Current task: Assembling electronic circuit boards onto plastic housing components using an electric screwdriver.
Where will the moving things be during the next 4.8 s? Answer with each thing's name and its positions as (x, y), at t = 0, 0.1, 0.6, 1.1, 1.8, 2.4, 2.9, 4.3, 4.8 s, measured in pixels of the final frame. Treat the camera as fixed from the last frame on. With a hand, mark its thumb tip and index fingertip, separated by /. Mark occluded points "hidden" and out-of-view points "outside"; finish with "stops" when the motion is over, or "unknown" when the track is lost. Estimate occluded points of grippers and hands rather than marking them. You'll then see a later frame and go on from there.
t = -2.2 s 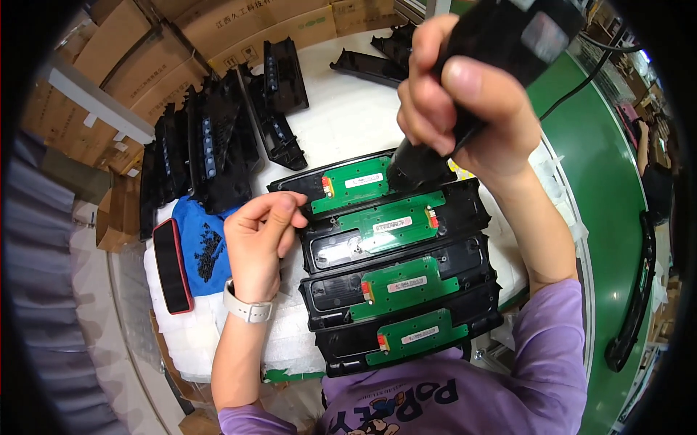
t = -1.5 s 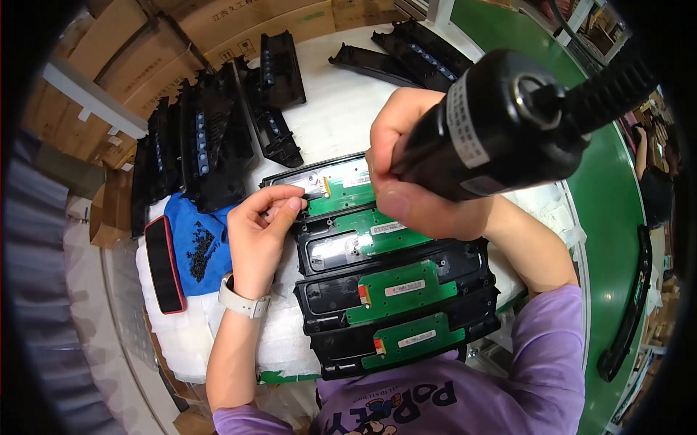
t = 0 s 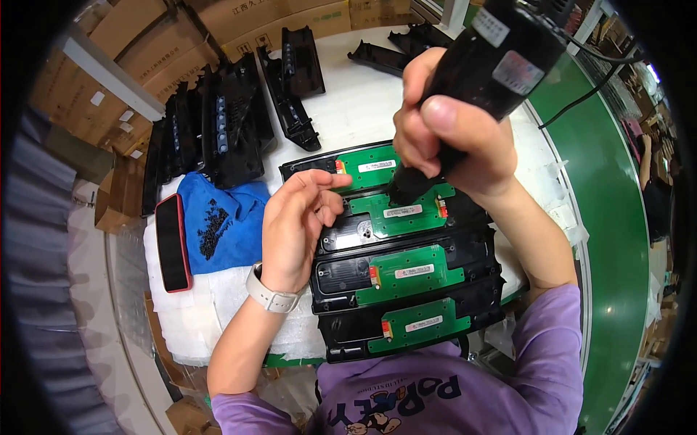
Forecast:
black electric screwdriver: (474, 87) (465, 94) (435, 105) (513, 114) (487, 107) (445, 127) (438, 149) (512, 110) (490, 73)
left hand: (312, 183)/(332, 177) (313, 184)/(331, 174) (324, 176)/(338, 185) (347, 201)/(352, 187) (340, 189)/(346, 188) (320, 177)/(336, 173) (320, 173)/(338, 172) (362, 202)/(368, 202) (309, 186)/(308, 169)
right hand: (426, 102)/(409, 94) (408, 116)/(399, 102) (367, 169)/(373, 149) (593, 72)/(525, 37) (474, 85)/(426, 84) (372, 209)/(382, 171) (365, 241)/(368, 195) (545, 57)/(499, 51) (454, 79)/(442, 75)

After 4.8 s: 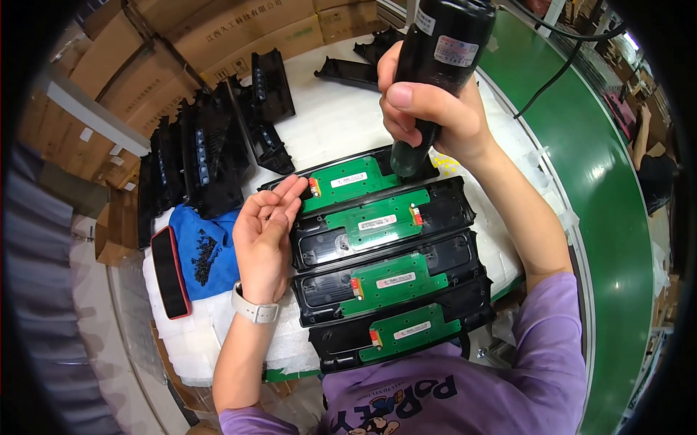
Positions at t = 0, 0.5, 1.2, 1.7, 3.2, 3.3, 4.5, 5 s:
black electric screwdriver: (436, 76) (432, 76) (439, 78) (353, 113) (495, 79) (495, 75) (414, 106) (321, 56)
left hand: (286, 208)/(283, 193) (281, 204)/(283, 182) (288, 206)/(290, 183) (283, 203)/(282, 186) (309, 220)/(319, 222) (307, 218)/(317, 217) (333, 239)/(336, 227) (249, 186)/(266, 184)
right hand: (396, 91)/(390, 86) (391, 103)/(391, 107) (396, 106)/(393, 99) (345, 168)/(359, 144) (456, 62)/(412, 56) (457, 57)/(414, 59) (422, 26)/(395, 44) (280, 47)/(278, 51)

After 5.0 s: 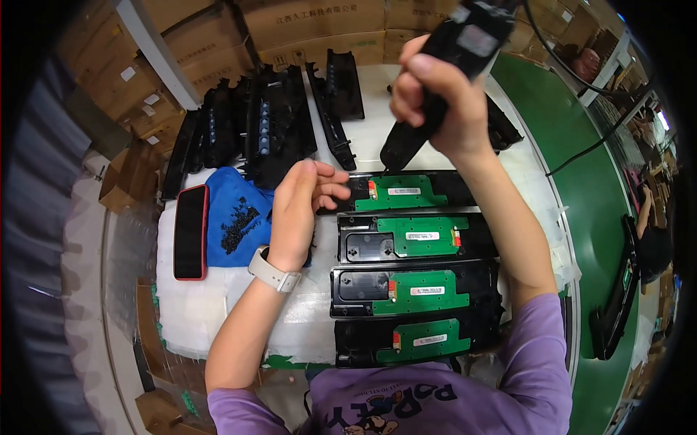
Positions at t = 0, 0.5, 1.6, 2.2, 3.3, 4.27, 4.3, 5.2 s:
black electric screwdriver: (444, 82) (411, 89) (486, 113) (461, 114) (353, 138) (497, 144) (495, 144) (431, 123)
left hand: (317, 169)/(332, 172) (319, 178)/(329, 173) (362, 206)/(362, 208) (326, 166)/(341, 177) (308, 168)/(316, 177) (371, 221)/(373, 212) (372, 222)/(374, 212) (358, 224)/(356, 210)
right hand: (418, 61)/(405, 61) (375, 92)/(375, 97) (515, 63)/(471, 51) (459, 74)/(434, 87) (310, 199)/(308, 161) (548, 93)/(501, 74) (547, 92)/(501, 74) (384, 146)/(378, 135)

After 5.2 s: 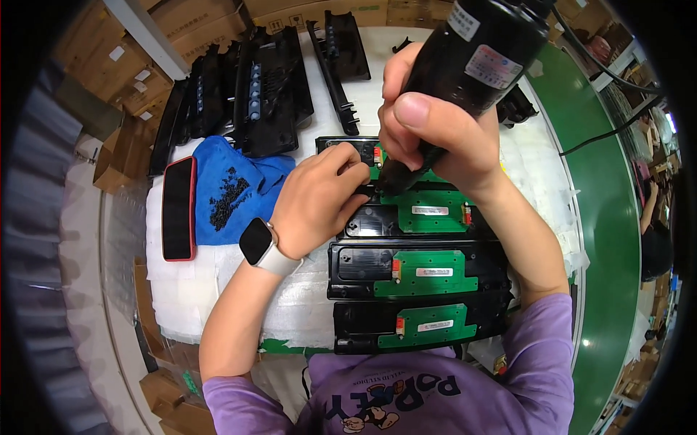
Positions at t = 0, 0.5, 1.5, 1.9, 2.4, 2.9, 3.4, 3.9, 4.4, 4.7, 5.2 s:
black electric screwdriver: (457, 82) (460, 87) (530, 109) (606, 140) (618, 146) (605, 140) (598, 156) (579, 150) (555, 110) (521, 98) (527, 98)
left hand: (361, 195)/(359, 181) (362, 195)/(360, 181) (281, 187)/(279, 175) (227, 188)/(225, 185) (302, 167)/(324, 164) (383, 179)/(390, 181) (395, 197)/(405, 194) (394, 205)/(400, 202) (386, 181)/(395, 189) (395, 197)/(399, 196) (391, 183)/(400, 200)
right hand: (399, 104)/(389, 92) (407, 101)/(393, 92) (538, 132)/(483, 81) (610, 183)/(555, 91) (599, 158)/(549, 95) (632, 126)/(586, 75) (643, 167)/(619, 119) (620, 160)/(611, 145) (541, 87)/(505, 74) (494, 94)/(484, 100) (493, 118)/(486, 123)

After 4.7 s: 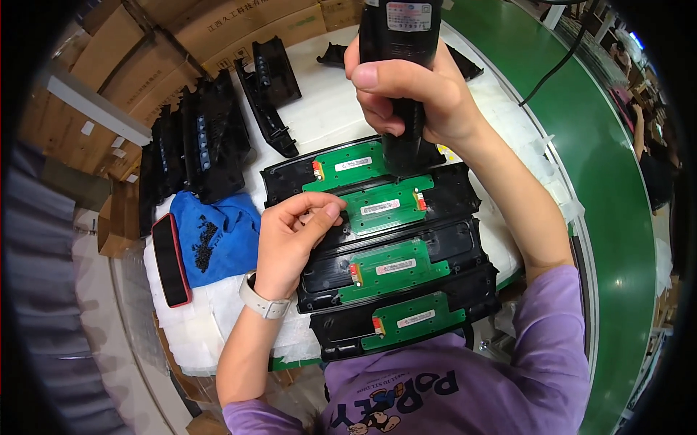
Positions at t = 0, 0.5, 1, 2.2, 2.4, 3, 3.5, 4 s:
black electric screwdriver: (401, 65) (406, 62) (489, 91) (418, 77) (408, 78) (487, 109) (481, 118) (422, 95)
left hand: (336, 206)/(342, 203) (327, 194)/(343, 206) (354, 212)/(364, 211) (294, 187)/(314, 189) (303, 186)/(320, 193) (344, 209)/(348, 218) (349, 223)/(351, 225) (304, 197)/(304, 185)
right hand: (361, 77)/(364, 86) (367, 103)/(374, 108) (562, 100)/(533, 104) (372, 112)/(378, 118) (370, 127)/(376, 129) (542, 88)/(489, 56) (492, 29)/(426, 23) (376, 137)/(373, 138)

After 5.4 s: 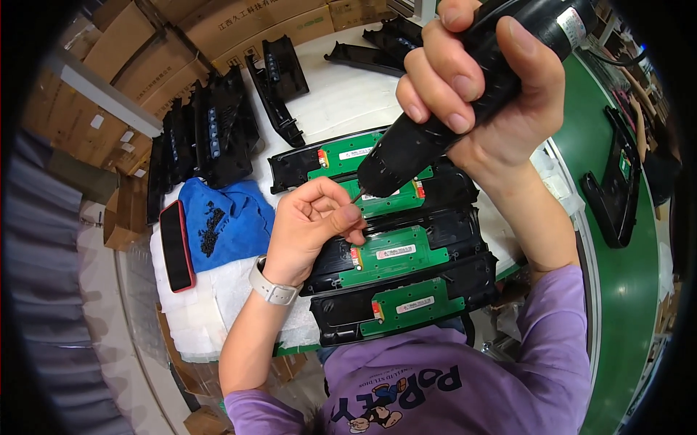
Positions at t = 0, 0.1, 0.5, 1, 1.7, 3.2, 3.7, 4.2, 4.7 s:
black electric screwdriver: (474, 89) (478, 93) (476, 96) (460, 90) (503, 80) hidden hidden (511, 169) (488, 107)
left hand: (354, 205)/(351, 205) (355, 206)/(353, 206) (350, 194)/(354, 209) (350, 200)/(356, 191) (209, 209)/(203, 212) (353, 210)/(360, 202) (353, 216)/(359, 207) (356, 229)/(363, 218) (349, 219)/(357, 212)
right hand: (509, 27)/(440, 8) (498, 28)/(430, 14) (485, 29)/(423, 18) (496, 23)/(439, 25) (469, 77)/(450, 68) unknown

